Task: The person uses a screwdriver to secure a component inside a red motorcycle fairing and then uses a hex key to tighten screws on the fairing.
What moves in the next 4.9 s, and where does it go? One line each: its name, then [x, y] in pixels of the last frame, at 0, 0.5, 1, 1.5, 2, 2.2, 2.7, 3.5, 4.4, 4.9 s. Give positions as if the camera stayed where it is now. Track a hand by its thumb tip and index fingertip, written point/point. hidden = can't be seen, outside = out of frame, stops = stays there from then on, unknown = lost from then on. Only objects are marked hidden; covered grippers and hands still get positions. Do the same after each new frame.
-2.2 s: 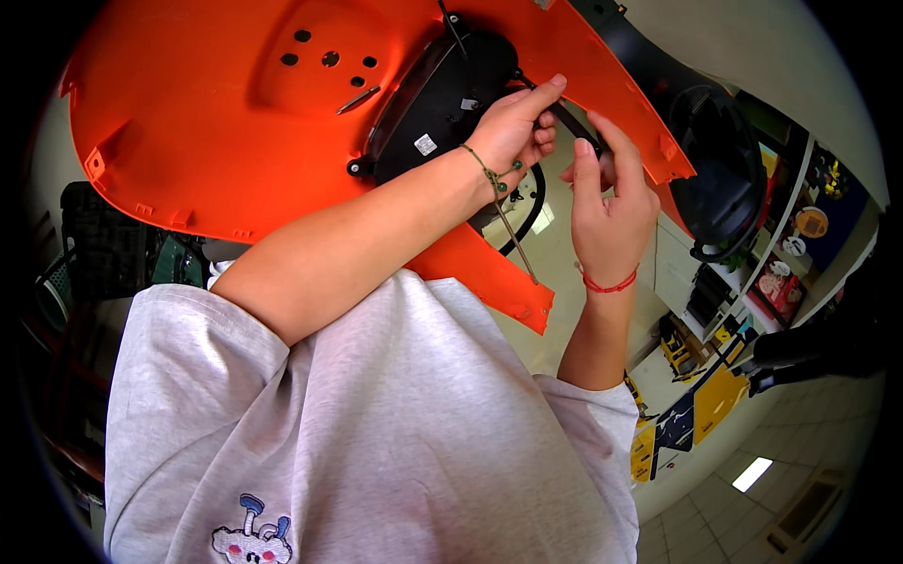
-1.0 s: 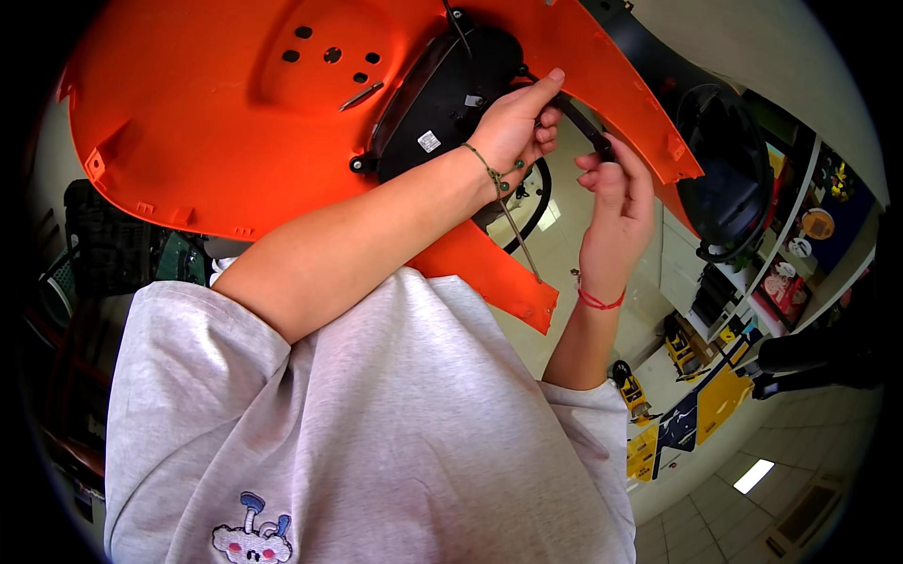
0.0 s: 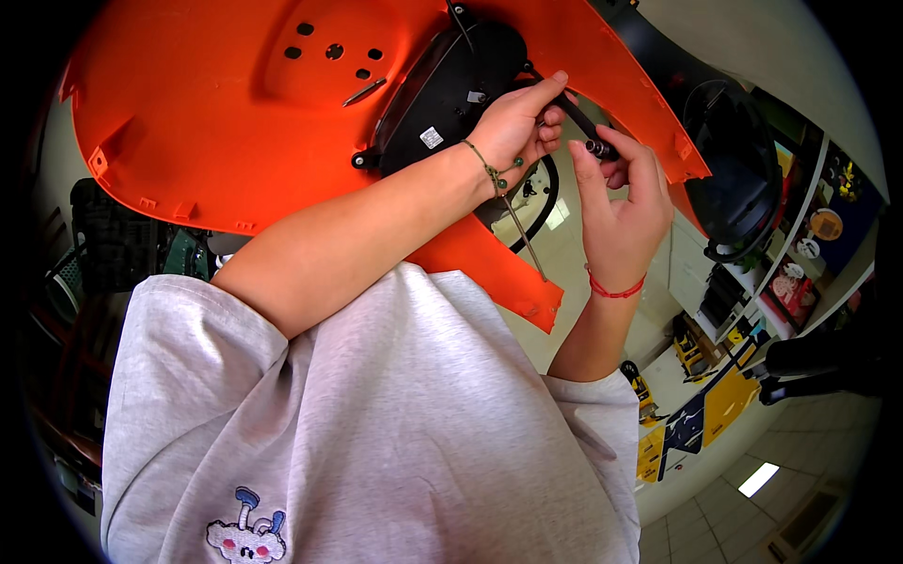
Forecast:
black L-shaped socket screwdriver: [581, 120] [581, 121] [581, 123] [577, 118] [576, 122] [572, 128] [587, 111] [544, 224] [539, 263] [520, 275]
left hand: [561, 76]/[569, 103] [562, 73]/[565, 104] [562, 74]/[558, 111] [562, 84]/[566, 112] [559, 76]/[562, 106] [558, 72]/[545, 105] [525, 115]/[539, 130] [407, 193]/[414, 181] [436, 204]/[455, 190] [431, 205]/[445, 192]
right hand: [586, 148]/[604, 134] [622, 160]/[607, 122] [591, 146]/[583, 121] [641, 159]/[628, 127] [606, 148]/[591, 122] [602, 142]/[582, 117] [568, 97]/[567, 87] [523, 217]/[520, 206] [511, 253]/[522, 238] [482, 254]/[508, 241]

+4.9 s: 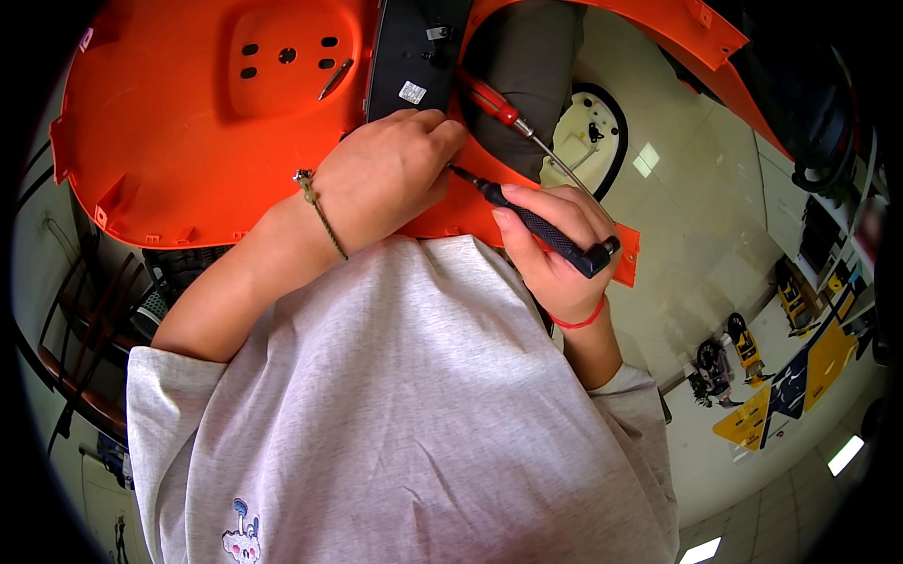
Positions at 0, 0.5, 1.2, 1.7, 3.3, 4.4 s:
black L-shaped socket screwdriver: [543, 228] [526, 238] [507, 209] [508, 204] [507, 205] [492, 198]
left hand: [437, 168]/[448, 151] [457, 170]/[473, 152] [459, 141]/[467, 128] [397, 149]/[402, 136] [435, 244]/[441, 198] [477, 286]/[505, 254]
right hand: [496, 211]/[515, 189] [486, 209]/[507, 194] [486, 188]/[496, 169] [486, 190]/[497, 169] [484, 191]/[493, 170] [472, 191]/[475, 159]

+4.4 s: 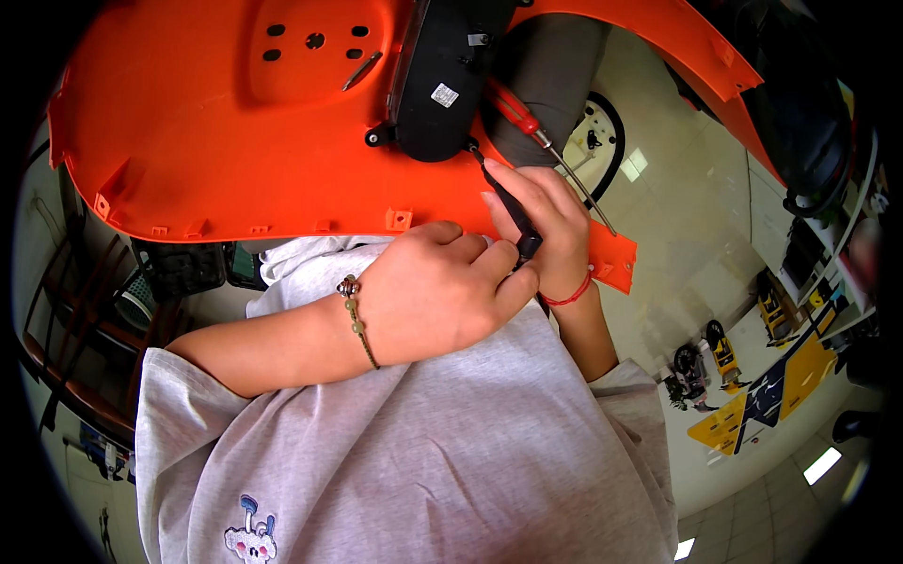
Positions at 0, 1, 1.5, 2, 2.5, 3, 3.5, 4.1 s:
black L-shaped socket screwdriver: [512, 209] [490, 199] [501, 186] [520, 219] [513, 225] [518, 209] [511, 226] [515, 201]
left hand: [493, 293]/[523, 265] [494, 272]/[525, 230] [501, 254]/[534, 205] [488, 254]/[524, 197] [489, 254]/[516, 181] [482, 258]/[509, 183] [483, 252]/[504, 183] [491, 257]/[516, 190]
right hand: [490, 199]/[499, 169] [513, 221]/[531, 170] [516, 236]/[533, 210] [509, 248]/[537, 233] [521, 253]/[532, 221] [517, 263]/[527, 223] [543, 242]/[522, 223] [519, 255]/[514, 216]

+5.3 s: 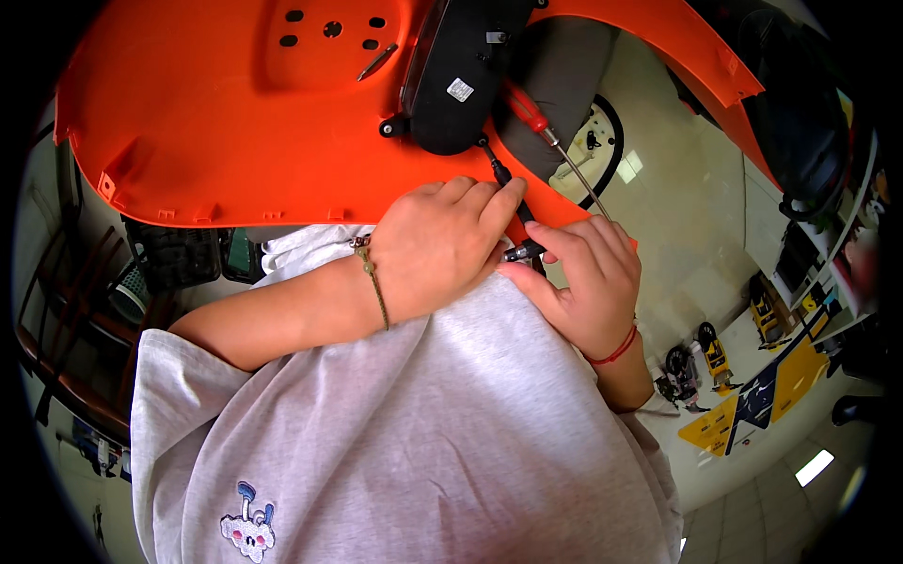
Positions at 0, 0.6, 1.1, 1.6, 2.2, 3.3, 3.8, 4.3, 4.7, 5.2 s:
black L-shaped socket screwdriver: [522, 210] [521, 216] [523, 206] [523, 213] [524, 197] [533, 204] [539, 198] [529, 189] [638, 201] [548, 105]
left hand: [491, 246]/[519, 180] [493, 242]/[516, 180] [492, 245]/[517, 175] [490, 240]/[514, 173] [493, 245]/[514, 170] [493, 241]/[519, 170] [494, 245]/[520, 166] [448, 189]/[478, 144] [386, 45]/[375, 29] [365, 50]/[374, 36]
right hand: [515, 261]/[539, 228] [540, 247]/[537, 215] [516, 257]/[519, 220] [549, 231]/[536, 204] [514, 257]/[521, 209] [533, 234]/[552, 190] [584, 211]/[536, 184] [497, 223]/[511, 168] [622, 194]/[633, 175] [537, 117]/[547, 98]

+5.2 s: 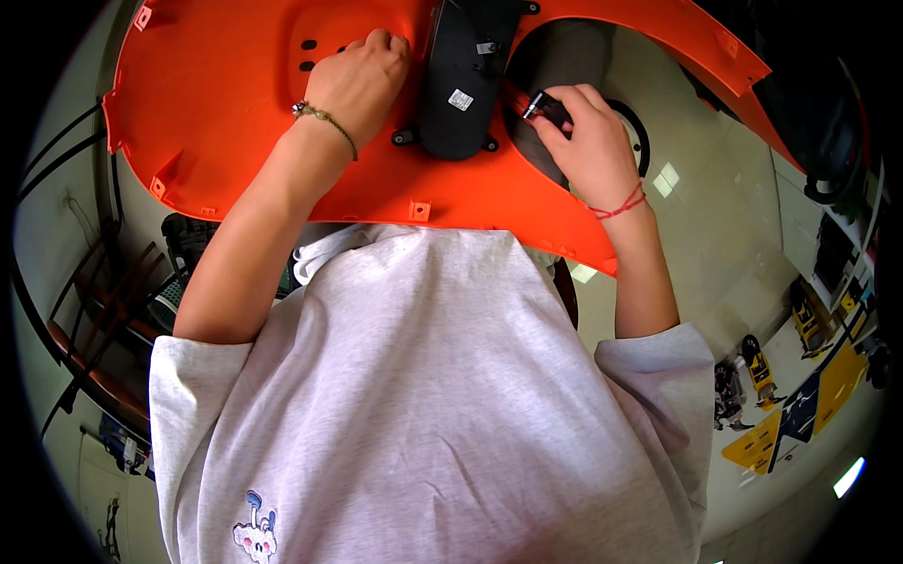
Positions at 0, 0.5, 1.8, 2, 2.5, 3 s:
black L-shaped socket screwdriver: [550, 109] [522, 101] [551, 98] [555, 99] [614, 136] [625, 179]
red-handled screwdriver: [519, 103] [526, 118] [535, 107] [540, 103] [603, 143] [612, 183]
orange-red fairing with black module: [394, 113] [394, 113] [394, 113] [394, 113] [351, 92] [384, 81]
left hand: [378, 73]/[385, 60] [371, 79]/[366, 68] [109, 156]/[117, 132] [100, 188]/[111, 164] [174, 146]/[196, 140] [249, 181]/[257, 164]
right hand: [541, 120]/[548, 102] [528, 124]/[538, 101] [541, 124]/[548, 93] [547, 123]/[550, 96] [595, 161]/[611, 142] [601, 203]/[608, 192]

